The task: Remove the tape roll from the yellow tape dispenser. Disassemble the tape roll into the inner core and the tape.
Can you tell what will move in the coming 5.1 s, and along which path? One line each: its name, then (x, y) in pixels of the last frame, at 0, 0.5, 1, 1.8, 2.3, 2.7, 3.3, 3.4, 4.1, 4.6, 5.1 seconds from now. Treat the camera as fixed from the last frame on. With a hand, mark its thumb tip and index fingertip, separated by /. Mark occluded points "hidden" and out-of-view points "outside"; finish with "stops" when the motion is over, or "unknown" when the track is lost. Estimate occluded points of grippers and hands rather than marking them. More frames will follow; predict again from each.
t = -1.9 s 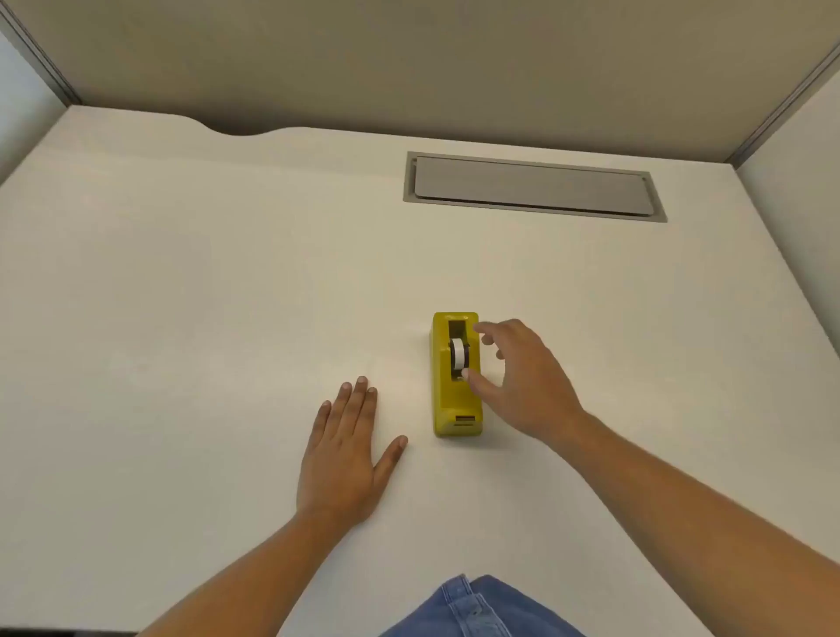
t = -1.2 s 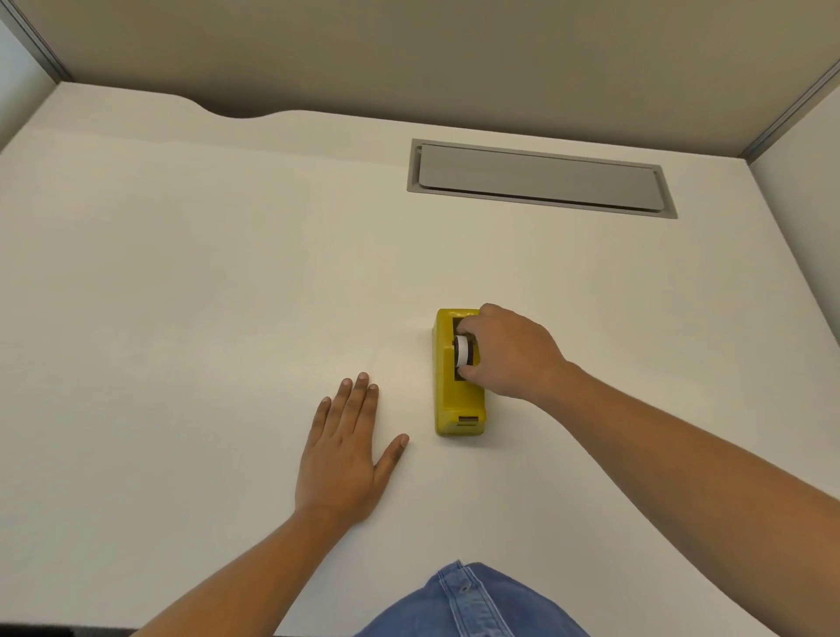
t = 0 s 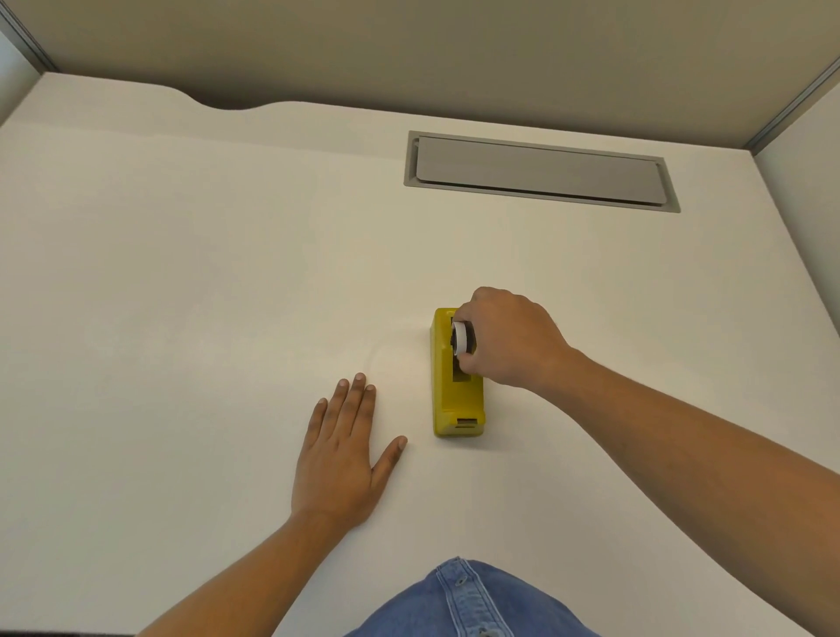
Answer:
white tape roll: (461, 338) (476, 362) (498, 385) (497, 399) (498, 404) (509, 409) (539, 382) (547, 380) (563, 387) stops
black inner core: (469, 338) (470, 362) (492, 384) (484, 402) (480, 409) (495, 406) (497, 394) (499, 395) (499, 398) (494, 400) (483, 403)
left hand: (398, 434)/(366, 382) (398, 433)/(366, 381) (503, 399)/(472, 360) (503, 414)/(488, 385) (511, 421)/(484, 392) (498, 416)/(496, 386) (497, 405)/(492, 376) (499, 406)/(491, 378) (496, 409)/(486, 385) (493, 411)/(482, 385) (482, 411)/(471, 390)
right hand: (463, 355)/(464, 342) (475, 379)/(475, 368) (489, 408)/(490, 384) (506, 427)/(501, 382) (497, 435)/(496, 374) (493, 430)/(495, 376) (524, 406)/(537, 362) (533, 402)/(543, 362) (550, 407)/(559, 374) (546, 412)/(560, 373) (526, 368)/(536, 328)

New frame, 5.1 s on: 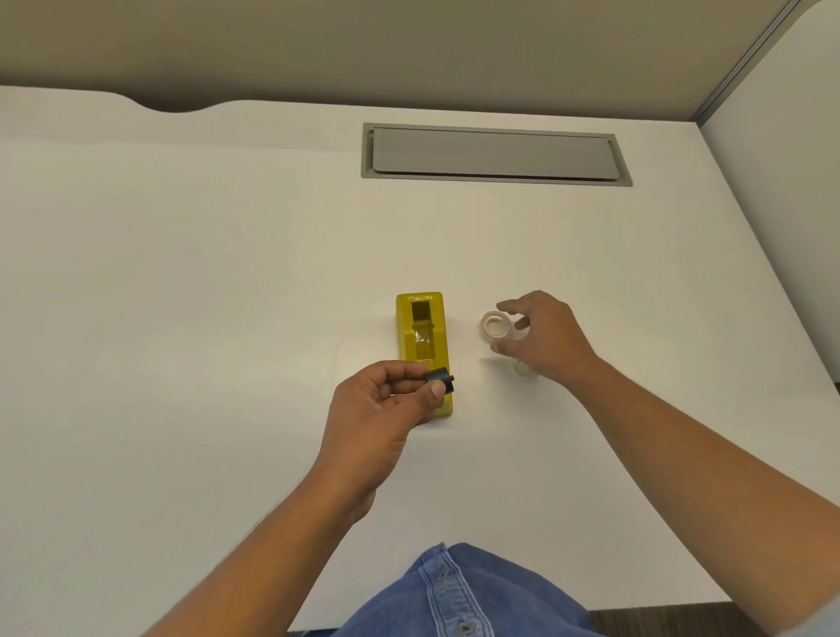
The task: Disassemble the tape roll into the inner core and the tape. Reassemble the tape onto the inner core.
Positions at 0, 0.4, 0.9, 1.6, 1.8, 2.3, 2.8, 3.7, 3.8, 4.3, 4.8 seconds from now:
black inner core: (440, 380) (426, 380) (424, 368) (437, 374) (438, 377) (432, 377) (434, 376) (428, 377) (428, 374) (431, 373) (424, 365)
clear glossy tape roll: (496, 327) (493, 326) (498, 318) (462, 372) (451, 377) (436, 383) (438, 382) (432, 382) (431, 381) (433, 372) (423, 358)
left hand: (439, 387)/(429, 369) (425, 387)/(416, 369) (429, 390)/(415, 357) (439, 390)/(430, 357) (441, 392)/(431, 359) (435, 395)/(432, 362) (430, 388)/(428, 364) (420, 376)/(426, 367) (423, 376)/(427, 367) (421, 375)/(430, 368) (412, 362)/(424, 360)
right hand: (490, 347)/(498, 307) (489, 342)/(492, 307) (491, 335)/(500, 298) (467, 397)/(466, 342) (458, 401)/(456, 346) (447, 406)/(444, 347) (443, 405)/(443, 350) (437, 403)/(439, 350) (437, 401)/(439, 348) (436, 399)/(439, 346) (446, 375)/(442, 356)

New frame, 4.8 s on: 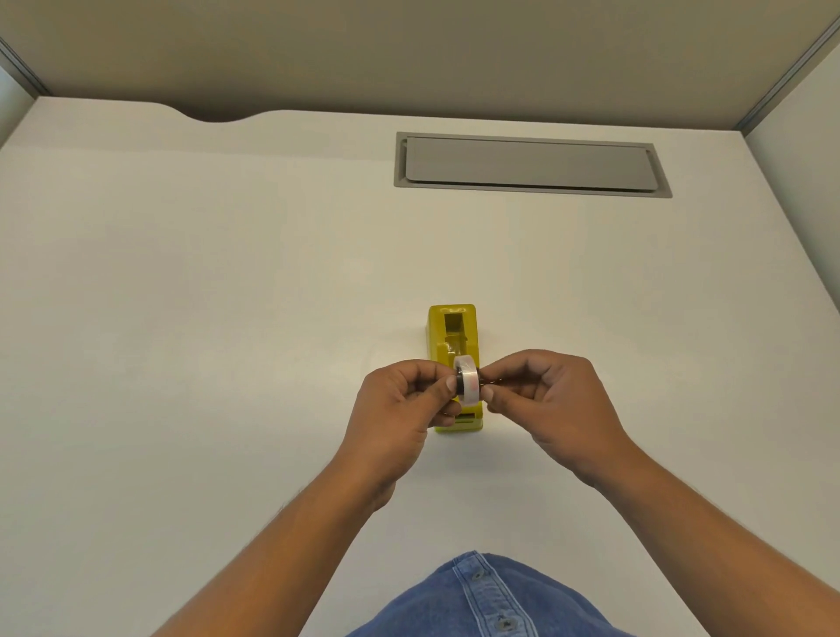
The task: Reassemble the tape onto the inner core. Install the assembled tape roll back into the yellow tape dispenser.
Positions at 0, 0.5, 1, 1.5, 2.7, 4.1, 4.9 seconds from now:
black inner core: (461, 381) (456, 346) (450, 337) (450, 344) (451, 341) (450, 349) (450, 349)
clear glossy tape roll: (467, 380) (462, 346) (456, 336) (456, 344) (457, 341) (456, 349) (457, 348)
left hand: (448, 378)/(460, 376) (445, 349)/(458, 340) (447, 346)/(450, 328) (449, 348)/(442, 324) (450, 343)/(453, 320) (447, 361)/(444, 319) (456, 364)/(458, 326)
right hand: (482, 392)/(479, 374) (476, 351)/(475, 345) (469, 338)/(468, 331) (467, 344)/(465, 337) (465, 350)/(458, 324) (453, 366)/(449, 317) (467, 328)/(456, 327)

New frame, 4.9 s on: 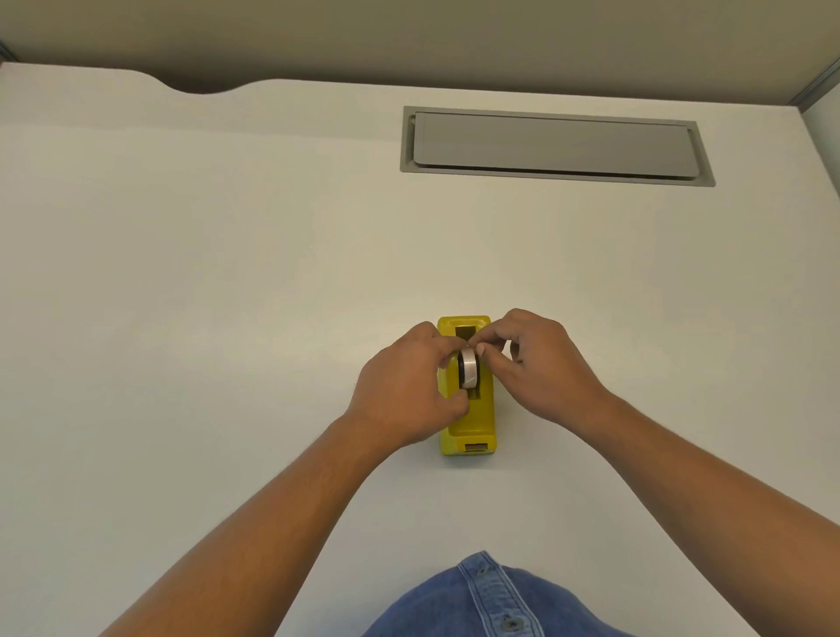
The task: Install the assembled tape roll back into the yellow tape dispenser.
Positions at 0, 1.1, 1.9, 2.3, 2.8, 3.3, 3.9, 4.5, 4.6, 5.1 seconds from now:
left hand: (467, 387)/(470, 342) (474, 383)/(467, 351) (478, 379)/(466, 356) (461, 370)/(471, 344) (441, 361)/(453, 359) (471, 367)/(473, 367) (466, 363)/(471, 368) (470, 379)/(473, 375) (470, 382)/(471, 372) (473, 388)/(475, 351)
right hand: (481, 346)/(468, 343) (467, 383)/(467, 364) (471, 367)/(470, 365) (467, 383)/(464, 353) (466, 378)/(464, 353) (462, 386)/(470, 367) (459, 388)/(462, 352) (478, 380)/(475, 375) (477, 379)/(476, 376) (478, 388)/(478, 391)

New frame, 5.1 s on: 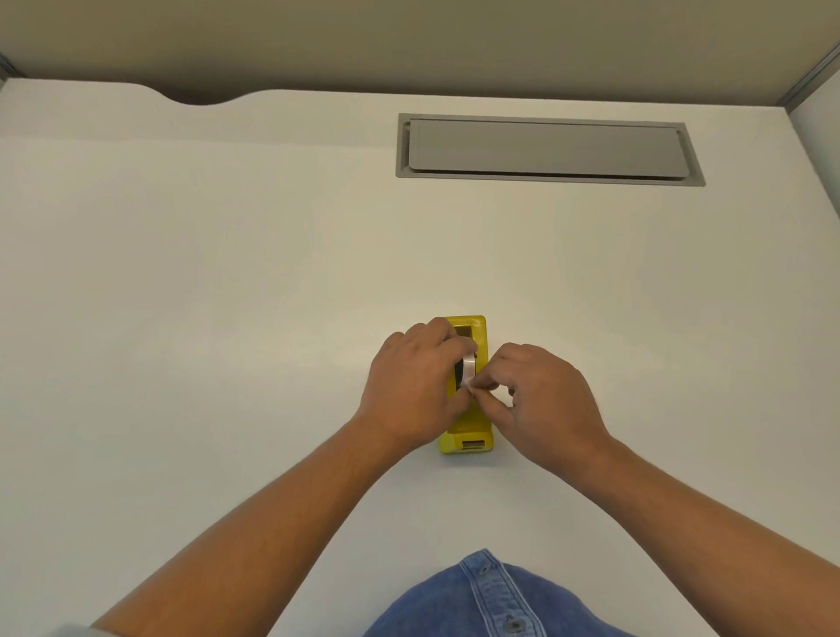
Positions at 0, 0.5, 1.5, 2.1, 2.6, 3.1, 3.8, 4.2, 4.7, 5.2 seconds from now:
left hand: (470, 387)/(471, 351) (478, 390)/(465, 347) (473, 459)/(457, 342) stops
right hand: (474, 387)/(474, 389) (474, 388)/(472, 388) (479, 446)/(483, 445) (489, 468)/(493, 465) (482, 468)/(488, 467) (481, 466)/(486, 467) (482, 468)/(485, 456) (477, 453)/(477, 446) (479, 468)/(479, 456) (469, 451)/(467, 436)

